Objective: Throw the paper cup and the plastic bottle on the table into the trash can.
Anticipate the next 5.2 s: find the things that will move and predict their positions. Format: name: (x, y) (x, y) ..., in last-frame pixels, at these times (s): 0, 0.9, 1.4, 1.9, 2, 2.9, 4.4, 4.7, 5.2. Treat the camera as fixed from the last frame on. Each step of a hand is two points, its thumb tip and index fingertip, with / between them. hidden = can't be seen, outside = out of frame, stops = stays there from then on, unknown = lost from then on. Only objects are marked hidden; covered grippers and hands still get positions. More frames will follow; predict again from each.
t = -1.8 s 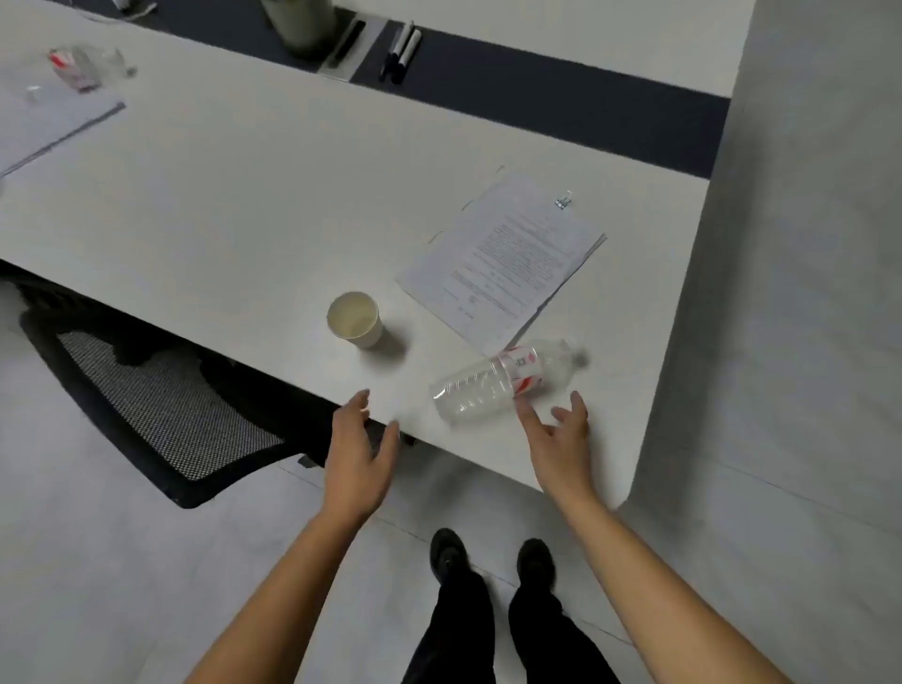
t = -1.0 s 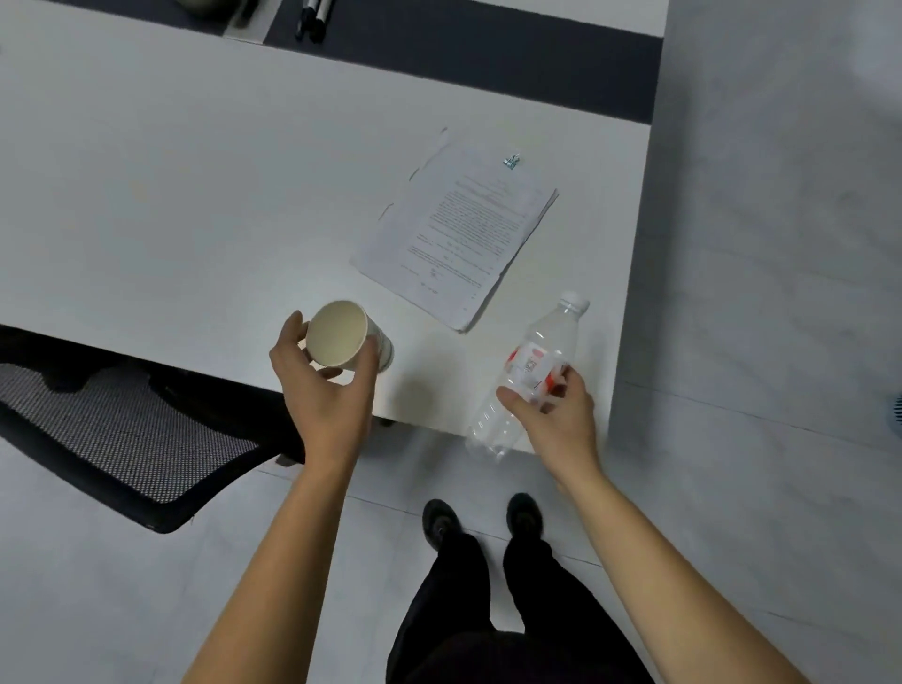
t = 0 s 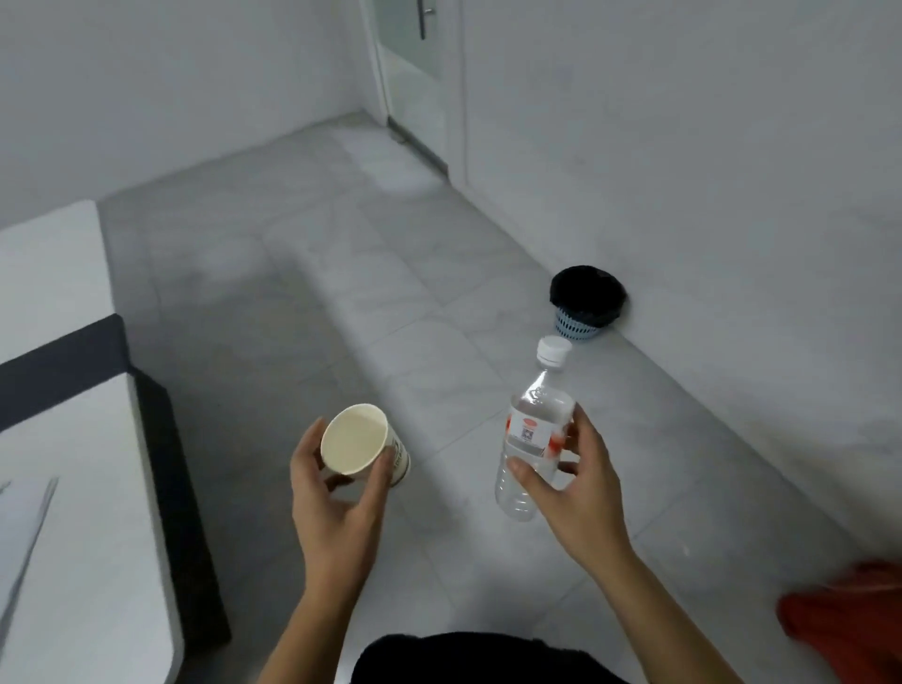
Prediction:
white paper cup: (364, 444) (569, 179) (570, 263) (584, 268) (584, 268) hidden hidden hidden hidden
clear plastic bottle with red label: (534, 430) (647, 190) (621, 273) (594, 265) (594, 265) hidden hidden hidden hidden
left hand: (391, 460)/(331, 419) (586, 187)/(555, 166) (579, 266)/(558, 260) (571, 291)/(557, 289) (567, 282)/(558, 280) (528, 157)/(507, 156) outside unknown
right hand: (513, 466)/(561, 400) (629, 203)/(660, 189) (604, 276)/(632, 275) (595, 300)/(615, 295) (600, 289)/(606, 287) (617, 127)/(603, 129) outside outside unknown

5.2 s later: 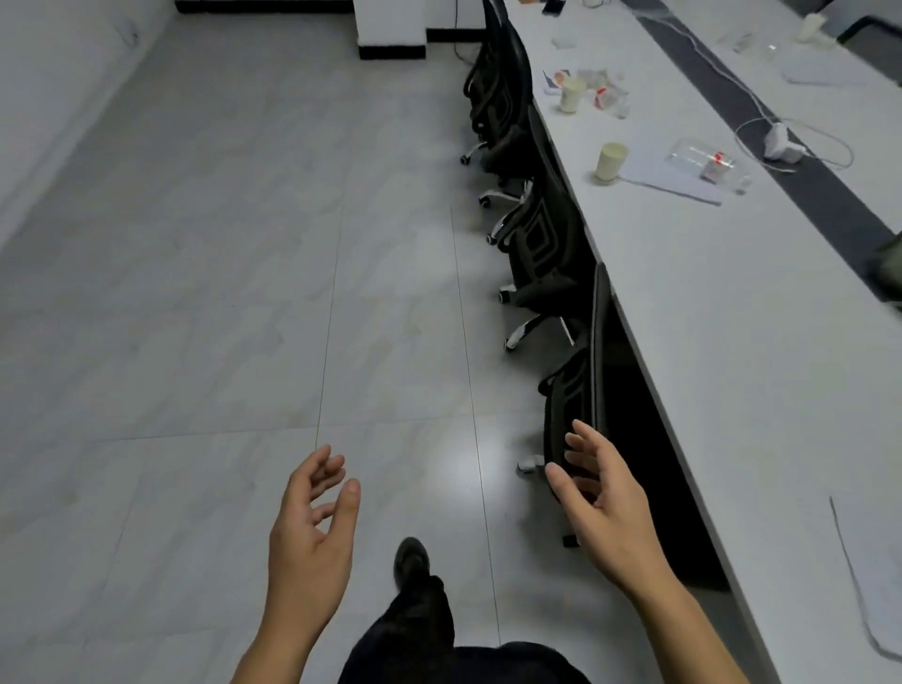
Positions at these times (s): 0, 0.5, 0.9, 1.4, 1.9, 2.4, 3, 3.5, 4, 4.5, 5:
white paper cup: (610, 162) (610, 162) (610, 162) (610, 162) (609, 163) (617, 135) (636, 76) (615, 115) (439, 267) (561, 626) outside
clear plastic bottle with red label: (709, 165) (709, 165) (709, 165) (709, 165) (706, 161) (699, 155) (663, 164) (487, 220) (271, 371) outside hidden
left hand: (351, 484)/(333, 448) (448, 196)/(446, 172) (522, 84)/(525, 59) (600, 112)/(604, 97) (613, 170)/(613, 152) (626, 140)/(618, 125) (630, 87)/(649, 61) (586, 121)/(646, 104) (398, 250)/(478, 274) (509, 614)/(610, 637) outside
right hand: (553, 470)/(574, 421) (553, 235)/(578, 217) (606, 128)/(629, 118) (665, 128)/(692, 129) (684, 158)/(724, 141) (689, 149)/(722, 136) (642, 141)/(686, 148) (502, 195)/(488, 222) (300, 342)/(242, 385) outside unknown

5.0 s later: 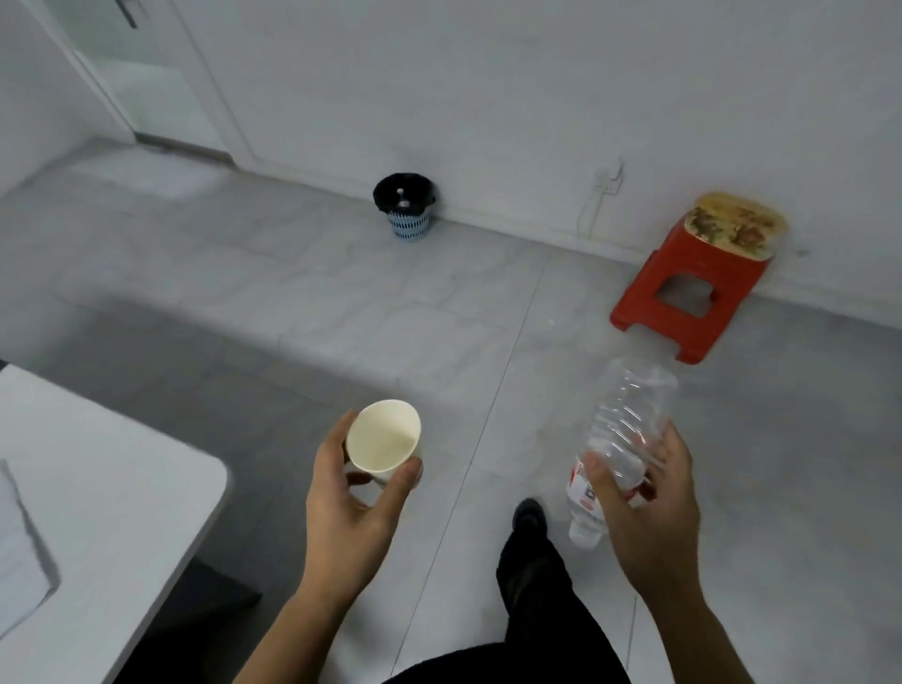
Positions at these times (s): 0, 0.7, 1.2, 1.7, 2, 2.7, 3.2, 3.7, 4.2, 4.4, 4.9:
white paper cup: (385, 440) (383, 117) (375, 33) (369, 67) (380, 148) (405, 201) (405, 201) hidden hidden hidden hidden
clear plastic bottle with red label: (620, 448) (492, 87) (448, 15) (415, 46) (411, 124) (410, 177) (410, 177) hidden hidden hidden hidden
left hand: (413, 469)/(364, 413) (401, 115)/(365, 107) (389, 29)/(362, 29) (381, 59)/(359, 66) (388, 143)/(370, 146) (383, 164)/(378, 172) (340, 34)/(332, 37) (344, 31)/(328, 29) (460, 95)/(457, 97) (495, 144)/(502, 148) (431, 355)/(432, 377)
right hand: (589, 461)/(649, 414) (483, 105)/(509, 88) (443, 32)/(459, 19) (412, 53)/(424, 51) (407, 130)/(418, 128) (409, 156)/(413, 157) (379, 23)/(376, 27) (362, 12)/(351, 18) (386, 100)/(369, 101) (401, 142)/(378, 148) (315, 318)/(281, 334)

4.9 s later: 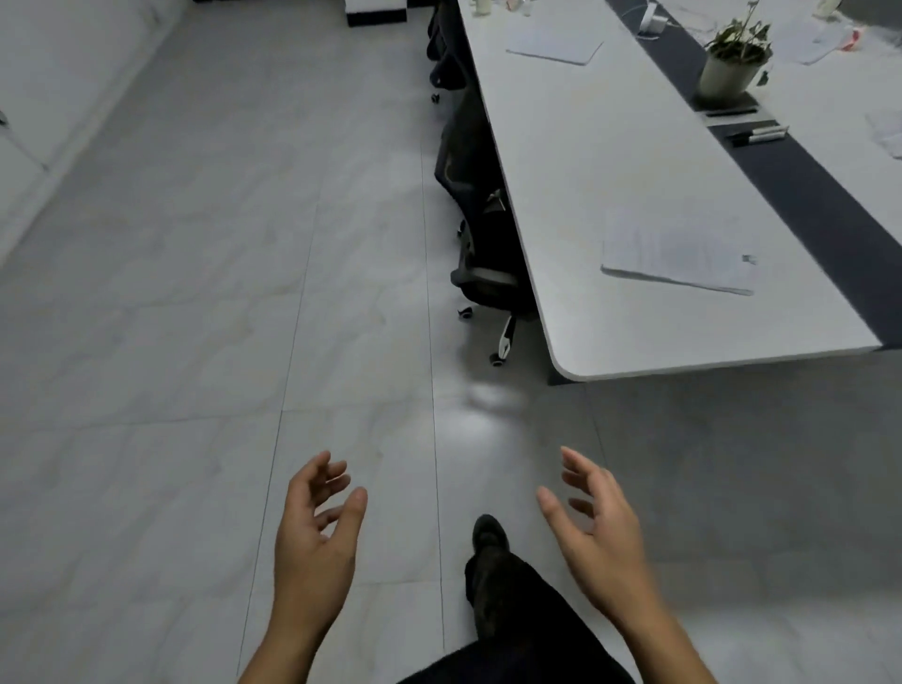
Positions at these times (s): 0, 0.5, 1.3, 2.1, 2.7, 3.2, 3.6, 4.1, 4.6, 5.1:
white paper cup: (482, 6) (482, 6) (482, 6) (482, 6) (482, 6) (484, 4) outside outside outside (222, 80)
clear plastic bottle with red label: (519, 6) (519, 6) (519, 6) (519, 6) (519, 6) (518, 4) outside outside outside (309, 65)
left hand: (359, 494)/(335, 454) (268, 217)/(243, 195) outside outside outside outside outside outside outside (294, 40)/(315, 43)
right hand: (544, 494)/(561, 450) (394, 204)/(403, 177) (376, 7)/outside outside outside outside outside outside outside (234, 61)/(205, 70)

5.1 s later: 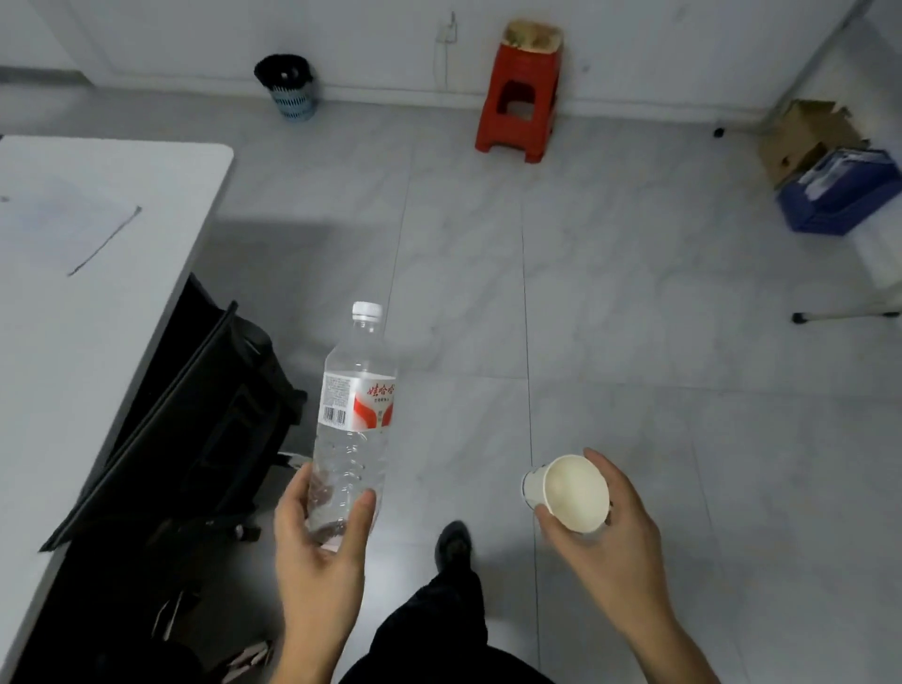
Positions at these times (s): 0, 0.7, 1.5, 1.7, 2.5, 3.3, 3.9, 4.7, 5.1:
white paper cup: (568, 492) (590, 95) outside outside outside (286, 31) (278, 34) hidden hidden
clear plastic bottle with red label: (352, 423) (461, 52) outside outside outside (262, 38) (265, 35) hidden hidden
left hand: (371, 502)/(319, 462) (486, 79)/(452, 58) outside outside outside (267, 39)/(257, 46) (260, 36)/(253, 44) outside outside
right hand: (538, 514)/(584, 455) (575, 98)/(598, 73) outside outside outside (281, 31)/(289, 28) (283, 30)/(288, 32) outside outside

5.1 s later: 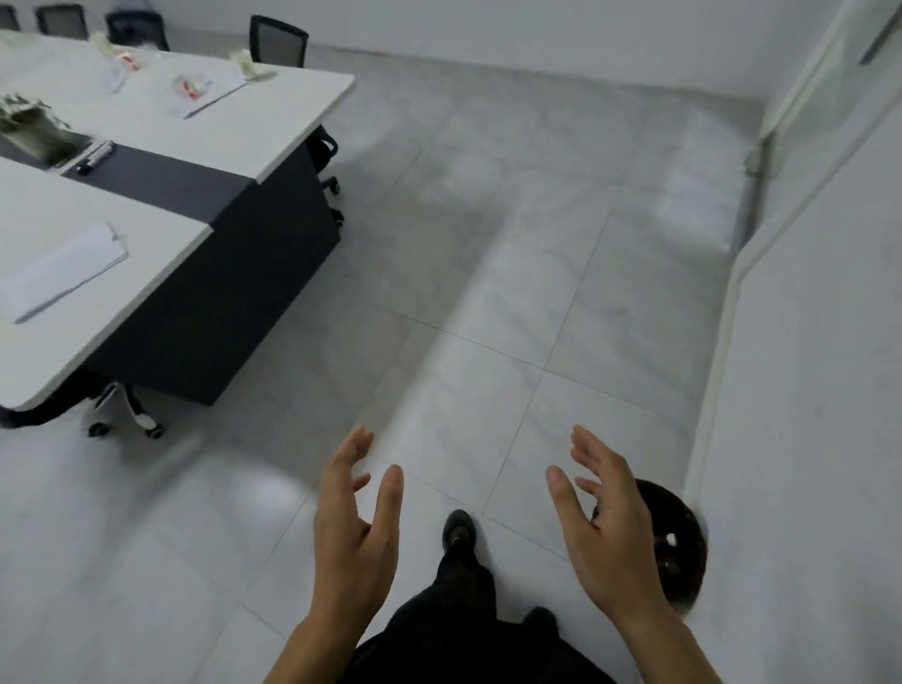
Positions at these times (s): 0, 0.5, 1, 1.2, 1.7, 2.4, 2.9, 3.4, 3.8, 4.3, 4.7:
white paper cup: (242, 62) (242, 62) (242, 62) (242, 62) (242, 62) (242, 62) (242, 62) (242, 62) (244, 61) outside outside
clear plastic bottle with red label: (189, 89) (189, 89) (189, 89) (189, 89) (189, 89) (189, 89) (189, 89) (189, 89) (177, 88) (199, 11) outside
left hand: (394, 469)/(367, 427) (284, 345)/(260, 325) (330, 163)/(317, 157) (355, 90)/(342, 89) (368, 15)/(356, 20) outside outside (237, 30)/(220, 43) (237, 53)/(229, 66) outside outside
right hand: (555, 475)/(570, 430) (415, 320)/(429, 292) (421, 176)/(430, 149) (435, 109)/(442, 87) (419, 16)/(424, 6) outside outside (220, 11)/(207, 15) (199, 71)/(183, 77) outside/(187, 4) outside

